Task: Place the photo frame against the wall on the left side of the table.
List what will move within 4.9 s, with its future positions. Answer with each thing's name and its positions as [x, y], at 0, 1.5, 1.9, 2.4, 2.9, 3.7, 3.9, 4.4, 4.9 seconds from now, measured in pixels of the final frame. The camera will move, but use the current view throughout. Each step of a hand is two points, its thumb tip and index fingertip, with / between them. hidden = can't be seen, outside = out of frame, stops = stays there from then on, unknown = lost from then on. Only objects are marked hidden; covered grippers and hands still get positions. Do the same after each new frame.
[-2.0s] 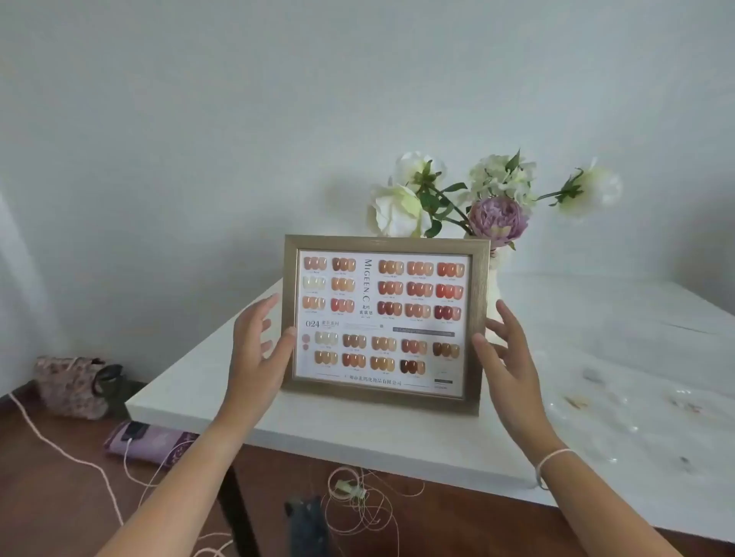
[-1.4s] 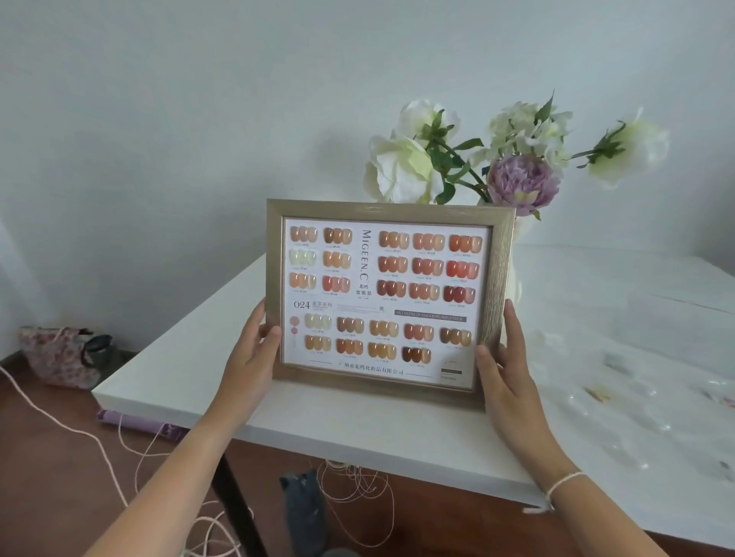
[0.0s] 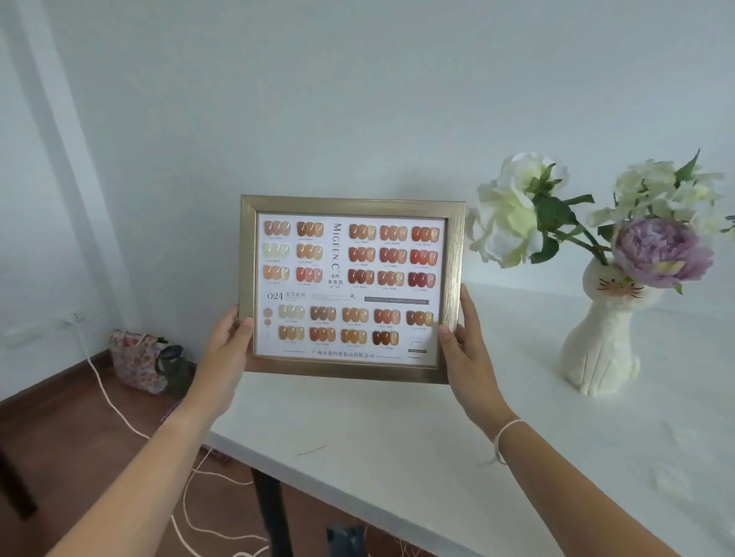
gold photo frame with nail color chart: [349, 288] [405, 258] [408, 262] [408, 264] [410, 264] [404, 271] stops
left hand: [251, 319]/[264, 303] [340, 281]/[346, 269] [345, 285]/[351, 274] [346, 285]/[354, 273] [347, 285]/[355, 274] [335, 291]/[330, 278] [328, 301]/[325, 287] [353, 336]/[357, 323] [490, 386]/[501, 372]
right hand: [440, 320]/[458, 281] [463, 282]/[458, 281] [467, 287]/[467, 275] [467, 287]/[469, 275] [468, 288]/[472, 276] [485, 297]/[496, 288] [489, 307]/[498, 295] [505, 359]/[506, 340] [614, 422]/[604, 390]

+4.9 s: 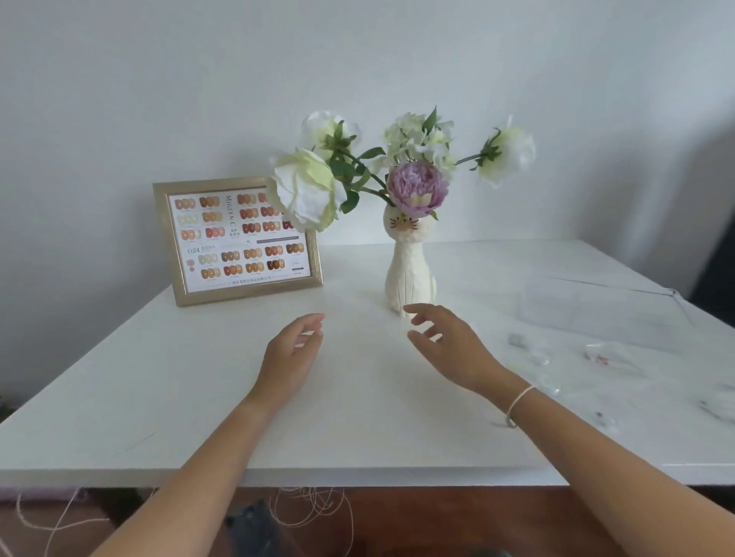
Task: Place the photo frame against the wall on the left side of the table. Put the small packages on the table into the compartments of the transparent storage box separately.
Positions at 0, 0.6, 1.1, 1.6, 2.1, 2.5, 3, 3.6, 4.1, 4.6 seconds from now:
small clear packet of silvery decorations: [467, 329] [476, 332] [488, 329] [553, 276] [554, 306] [551, 315] stops
small clear packet of metallic studs: [451, 358] [451, 356] [440, 362] [470, 322] [525, 269] [549, 277] hidden hidden hidden hidden
small clear packet of gray decorations: [519, 341] [519, 341] [519, 341] [519, 341] [519, 341] [519, 341] [519, 341] [523, 342] [551, 293] [563, 293]
small packet of orange-gold decorations: [506, 371] [506, 371] [506, 371] [506, 371] [506, 371] [506, 371] [506, 371] [509, 375] [508, 367] [508, 350]
left hand: [317, 330]/[327, 316] [461, 363]/[464, 345] [426, 344]/[444, 335] [463, 304]/[475, 302] [523, 252]/[530, 256] [548, 260]/[557, 265] [530, 269]/[547, 266] [519, 372]/[514, 352] [515, 371]/[521, 354] [505, 334]/[512, 335]
right hand: [408, 331]/[402, 308] [470, 339]/[459, 322] [486, 324]/[484, 330] [568, 260]/[565, 263] [554, 284]/[546, 288] [602, 273]/[589, 277] [556, 315]/[544, 317] [527, 348]/[530, 336] [569, 287]/[561, 292] [581, 277]/[563, 274]

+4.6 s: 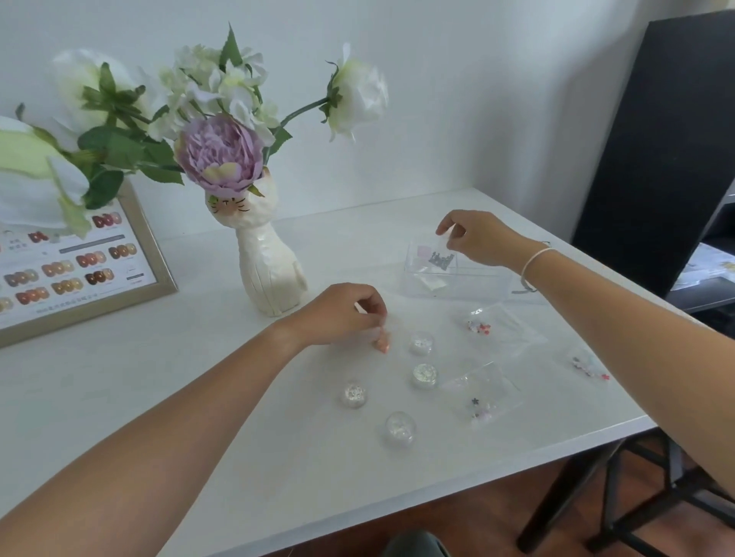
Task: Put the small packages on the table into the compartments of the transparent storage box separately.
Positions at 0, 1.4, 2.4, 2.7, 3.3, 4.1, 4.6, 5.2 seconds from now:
small packet of orange-gold decorations: [382, 339] [426, 288] stops
small round clear glitter jar: [421, 345] [421, 345] [425, 330] [454, 277] [518, 225] [504, 236] [501, 237] [493, 241]
small round clear jar of beads: [354, 395] [354, 395] [353, 394] [373, 344] [471, 242] hidden hidden [463, 263]
left hand: [379, 319]/[384, 320] [416, 246]/[420, 236] [357, 408]/[366, 389] [380, 355]/[388, 342] [477, 245]/[475, 240] [468, 257]/[468, 251] [471, 255]/[465, 252] [468, 249]/[468, 247]
right hand: [456, 238]/[440, 236] [450, 305]/[441, 308] [420, 337]/[415, 332] [453, 280]/[453, 273] [517, 222]/[523, 220] [500, 232]/[509, 234] [497, 235]/[507, 234] [490, 240]/[500, 240]

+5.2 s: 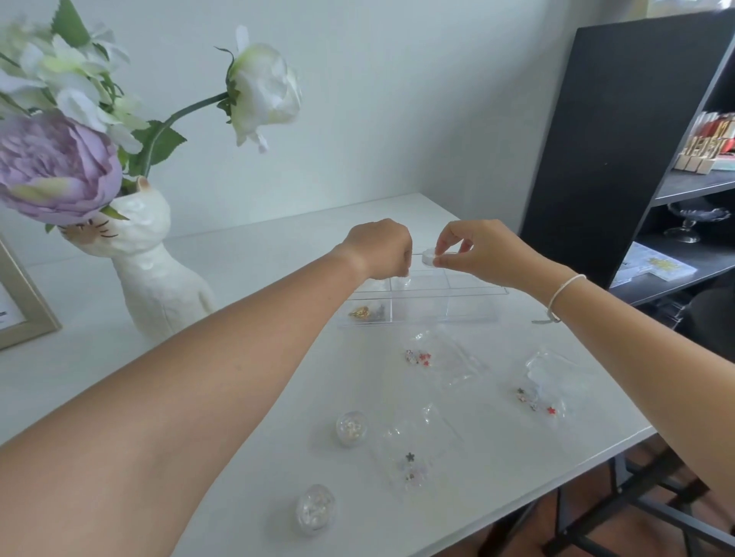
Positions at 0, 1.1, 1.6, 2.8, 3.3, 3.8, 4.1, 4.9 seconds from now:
small round clear glitter jar: [431, 257] hidden [411, 309] hidden hidden hidden hidden hidden
small round clear jar of beads: [401, 281] hidden [393, 309] hidden hidden hidden hidden hidden
small round clear jar of white flakes: [350, 428] [350, 428] [349, 428] [454, 265] [441, 270] [425, 272] [427, 289] hidden
small round clear jar of pearls: [315, 508] [315, 508] [317, 497] [405, 270] [403, 299] hidden hidden hidden
left hand: [406, 265]/[407, 262] [333, 383]/[339, 383] [327, 521]/[334, 481] [412, 276]/[411, 270] [409, 299]/[406, 288] [404, 273]/[403, 269] [389, 301]/[392, 300] [416, 424]/[420, 396]
right hand: [427, 256]/[438, 255] [383, 315]/[382, 319] [347, 444]/[329, 418] [448, 268]/[455, 261] [436, 272]/[444, 267] [425, 276]/[429, 269] [419, 290]/[423, 284] [430, 289]/[430, 292]

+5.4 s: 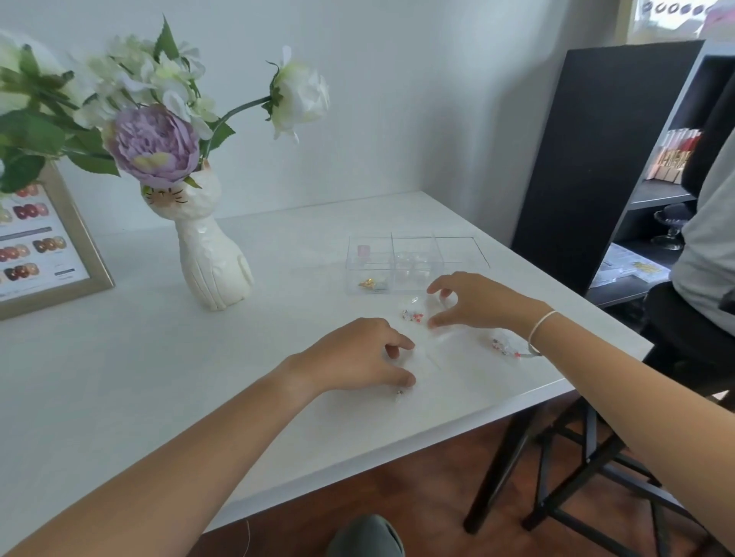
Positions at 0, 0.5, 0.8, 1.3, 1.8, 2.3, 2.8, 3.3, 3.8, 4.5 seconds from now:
clear bag of red and silver charms: [427, 315] [449, 314] [473, 236] [462, 236] [453, 260] [451, 270] [446, 280] stops
clear bag of dark star charms: [410, 373] [390, 354] [395, 310] [415, 246] [429, 232] [442, 232] [449, 237] [453, 248] [457, 261] hidden
left hand: [419, 378]/[419, 340] [386, 347]/[400, 346] [384, 298]/[397, 295] [403, 238]/[408, 233] [419, 227]/[425, 225] [425, 228]/[428, 225] [432, 234]/[432, 224] [442, 239]/[443, 227] [445, 251]/[446, 263] [453, 245]/[449, 247]
right hand: [425, 323]/[425, 292] [446, 285]/[436, 274] [488, 220]/[488, 210] [489, 223]/[487, 211] [473, 235]/[469, 230] [484, 240]/[477, 244] [500, 269]/[499, 274] [506, 341]/[489, 314] [503, 337]/[502, 318] [495, 330]/[502, 318]

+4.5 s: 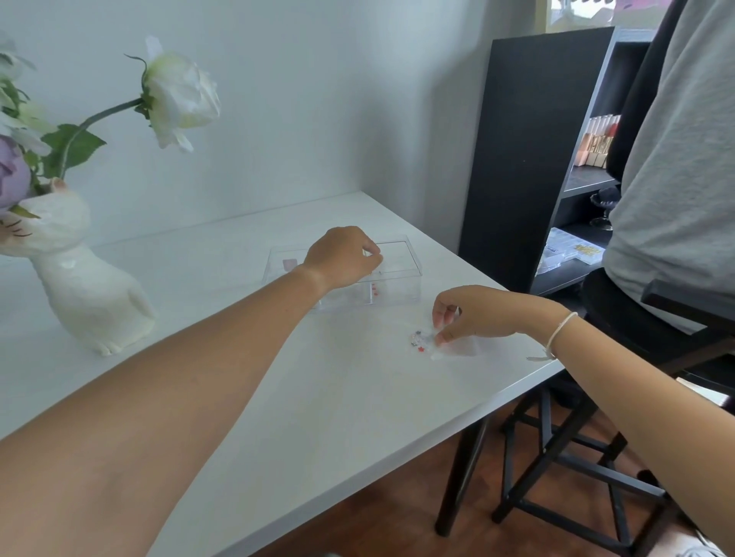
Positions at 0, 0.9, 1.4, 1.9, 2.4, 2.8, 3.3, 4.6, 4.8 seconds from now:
transparent compartment storage box: [342, 278] [342, 278] [342, 278] [342, 278] [342, 278] [342, 278] [336, 270] [299, 213] [298, 214]
clear bag of mixed colorful charms: [439, 342] [431, 338] [413, 330] [401, 231] [388, 262] hidden hidden hidden hidden
left hand: [379, 253]/[378, 254] [333, 245]/[347, 248] [270, 266]/[281, 261] [275, 279]/[262, 259] [280, 283]/[273, 270] [284, 287]/[266, 267] [285, 300]/[273, 260] [264, 231]/[260, 217] [264, 232]/[261, 220]
right hand: [428, 341]/[435, 328] [413, 346]/[412, 321] [401, 319]/[398, 304] [400, 228]/[412, 207] [398, 241]/[403, 248] [399, 254]/[415, 245] [385, 278]/[408, 239] [336, 213]/[345, 187] [337, 213]/[345, 187]

